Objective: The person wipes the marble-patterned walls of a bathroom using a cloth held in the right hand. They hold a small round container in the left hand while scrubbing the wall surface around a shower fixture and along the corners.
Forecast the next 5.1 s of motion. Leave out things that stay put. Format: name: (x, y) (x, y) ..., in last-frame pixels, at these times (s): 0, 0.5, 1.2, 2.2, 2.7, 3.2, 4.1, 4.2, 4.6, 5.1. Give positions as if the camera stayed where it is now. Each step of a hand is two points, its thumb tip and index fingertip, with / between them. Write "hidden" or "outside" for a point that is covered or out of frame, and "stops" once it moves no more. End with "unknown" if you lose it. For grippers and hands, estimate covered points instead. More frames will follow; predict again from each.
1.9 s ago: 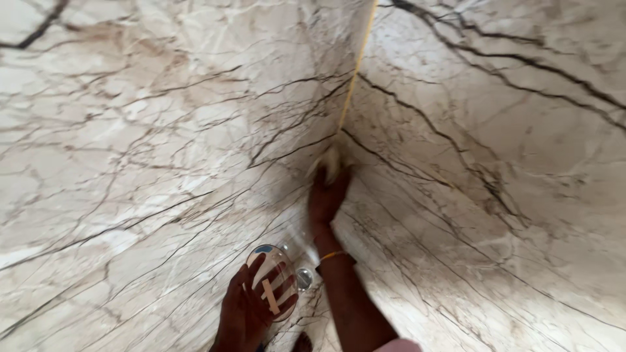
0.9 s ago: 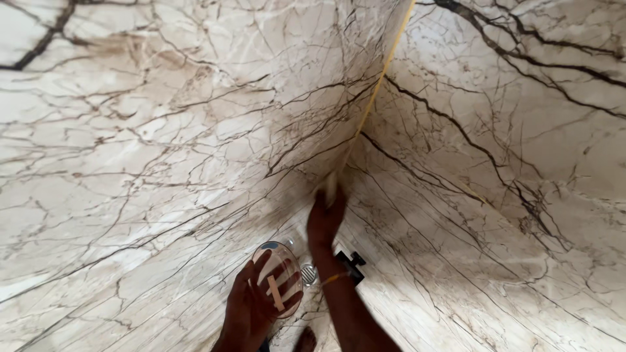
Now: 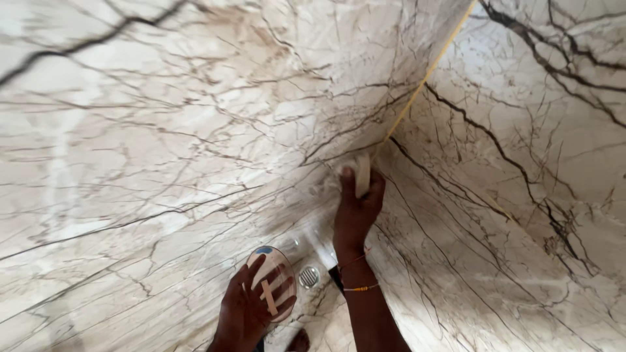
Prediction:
beige cloth: (357, 175) (356, 168) (290, 224) (285, 229) (256, 237) (206, 263) (136, 272) (155, 294) (96, 295) (117, 298)
small round clear container: (270, 284) (259, 289) (256, 299) (234, 309) (206, 320) outside outside outside outside outside
left hand: (242, 267)/(265, 259) (231, 272)/(255, 261) (225, 281)/(251, 272) (202, 299)/(227, 282) (166, 309)/(201, 288) outside/(151, 332) outside outside outside outside
right hand: (345, 175)/(358, 170) (342, 169)/(352, 166) (279, 217)/(299, 203) (280, 225)/(269, 214) (233, 237)/(260, 219) (183, 260)/(216, 247) (116, 276)/(148, 264) (140, 281)/(163, 280) (72, 302)/(113, 272) (94, 312)/(132, 285)

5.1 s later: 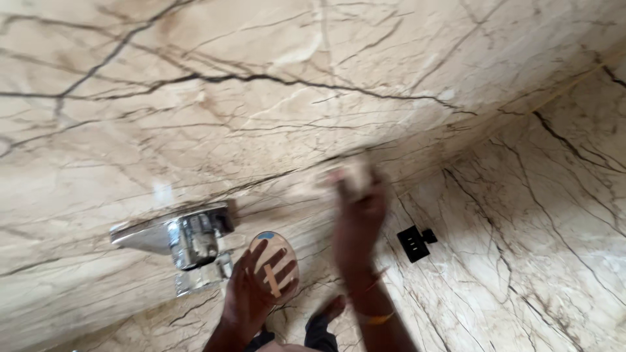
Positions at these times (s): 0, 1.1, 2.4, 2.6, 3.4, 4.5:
beige cloth: (350, 177) (408, 166) (539, 113) (482, 148) (615, 155) (497, 182)
small round clear container: (272, 269) (300, 262) (407, 214) (407, 213) (452, 197) (480, 184)
left hand: (244, 254)/(266, 245) (277, 238)/(295, 238) (398, 188)/(399, 196) (395, 191)/(396, 196) (449, 168)/(451, 181) (468, 157)/(482, 169)
right hand: (340, 181)/(354, 172) (403, 165)/(405, 162) (526, 111)/(537, 108) (480, 142)/(488, 139) (590, 150)/(613, 153) (527, 177)/(490, 182)

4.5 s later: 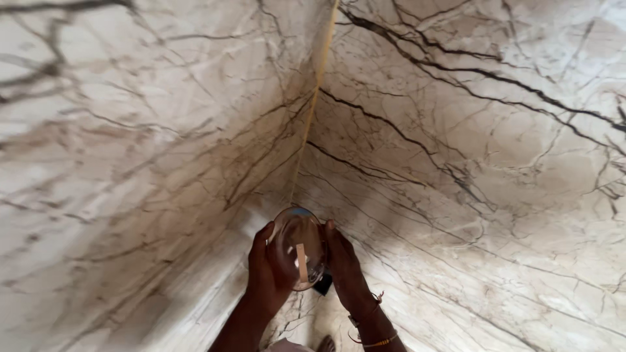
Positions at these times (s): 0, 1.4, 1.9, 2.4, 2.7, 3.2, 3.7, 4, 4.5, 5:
beige cloth: (311, 238) (377, 247) (348, 201) (339, 169) (332, 194) (326, 188) (343, 172) (313, 177) (326, 195) (363, 219)
small round clear container: (297, 248) (383, 276) (380, 270) (392, 264) (392, 271) (387, 269) (380, 283) (385, 277) (395, 281) (443, 305)
left hand: (270, 225)/(298, 221) (385, 283)/(385, 240) (359, 208)/(342, 190) (347, 179)/(332, 167) (343, 190)/(326, 180) (333, 185)/(336, 182) (353, 178)/(330, 158) (333, 178)/(317, 166) (335, 196)/(319, 185) (366, 217)/(351, 208)
right hand: (332, 221)/(309, 234) (402, 237)/(369, 233) (400, 242)/(368, 241) (418, 233)/(381, 228) (417, 233)/(382, 229) (420, 241)/(375, 237) (413, 252)/(367, 253) (419, 248)/(373, 241) (429, 255)/(383, 249) (477, 274)/(423, 269)

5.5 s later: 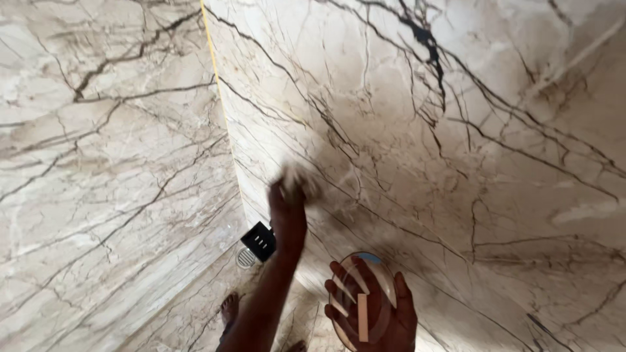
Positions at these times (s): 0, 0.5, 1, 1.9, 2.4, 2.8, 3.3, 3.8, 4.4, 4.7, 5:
beige cloth: (298, 182) (303, 176) (287, 190) (286, 161) (274, 145) (295, 171) (294, 150) (326, 139) (305, 107) (356, 184) (340, 135)
small round clear container: (363, 301) (369, 307) (375, 312) (379, 315) (373, 313) (364, 312) (365, 303) (368, 300) (367, 298) (376, 303) (391, 317)
left hand: (299, 184)/(287, 170) (306, 173)/(298, 165) (290, 190)/(289, 187) (284, 166)/(281, 161) (274, 149)/(274, 147) (304, 185)/(292, 162) (324, 174)/(310, 145) (355, 171)/(351, 140) (352, 141)/(294, 98) (394, 208)/(344, 162) (379, 172)/(333, 131)
right hand: (402, 273)/(354, 262) (408, 278)/(361, 267) (415, 287)/(369, 274) (417, 290)/(372, 277) (411, 289)/(367, 277) (399, 281)/(355, 278) (402, 275)/(358, 268) (405, 270)/(357, 265) (406, 271)/(358, 269) (417, 281)/(369, 272) (433, 297)/(382, 279)

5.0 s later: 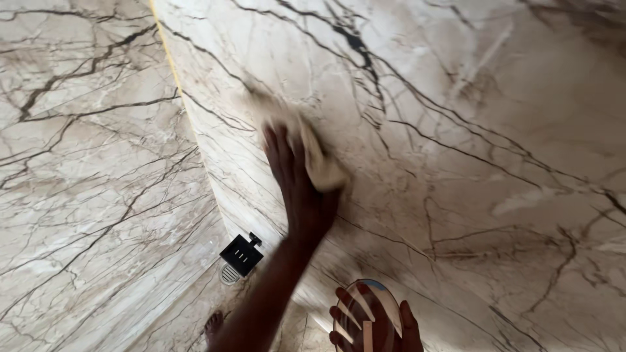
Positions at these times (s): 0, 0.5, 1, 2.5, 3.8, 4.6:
beige cloth: (303, 142) (315, 175) (363, 207) (417, 221) (410, 212) (438, 259)
small round clear container: (368, 320) (381, 336) outside outside outside outside
left hand: (345, 176)/(295, 139) (355, 205)/(308, 170) (396, 247)/(373, 203) (421, 261)/(451, 250) (437, 262)/(428, 212) (472, 263)/(409, 238)
right hand: (407, 296)/(358, 283) (425, 317)/(374, 295) (434, 339)/(382, 311) outside/(378, 313) outside/(393, 332) outside

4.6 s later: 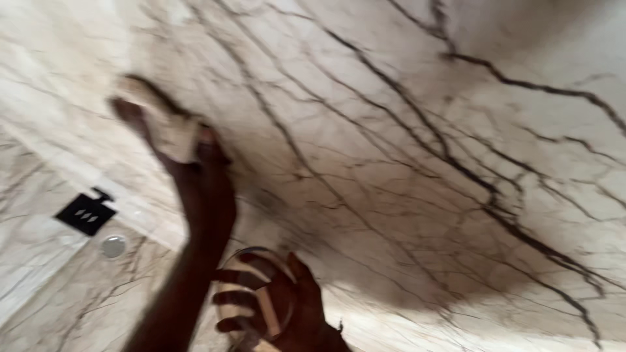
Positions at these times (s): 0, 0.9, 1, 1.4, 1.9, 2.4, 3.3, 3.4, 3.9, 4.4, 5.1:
beige cloth: (164, 119) (230, 199) (216, 169) (227, 197) (225, 204) (207, 207) (172, 199) (202, 216) (201, 215) (167, 197) (192, 197)
small round clear container: (254, 296) (298, 299) (300, 298) (289, 283) (293, 298) (283, 295) (275, 289) (271, 289) (264, 286) (271, 282) (273, 285)
left hand: (198, 118)/(129, 100) (239, 173)/(180, 148) (232, 167)/(171, 142) (247, 198)/(197, 177) (228, 169)/(167, 147) (230, 193)/(183, 179) (167, 184)/(165, 192) (189, 192)/(182, 192) (177, 195)/(170, 196) (149, 184)/(153, 188) (192, 196)/(183, 190)
right hand: (296, 249)/(238, 255) (335, 256)/(277, 254) (336, 258)/(278, 257) (330, 238)/(269, 233) (327, 254)/(270, 252) (316, 250)/(257, 253) (304, 244)/(248, 249) (301, 241)/(248, 252) (293, 235)/(241, 249) (298, 237)/(246, 245) (301, 240)/(247, 246)

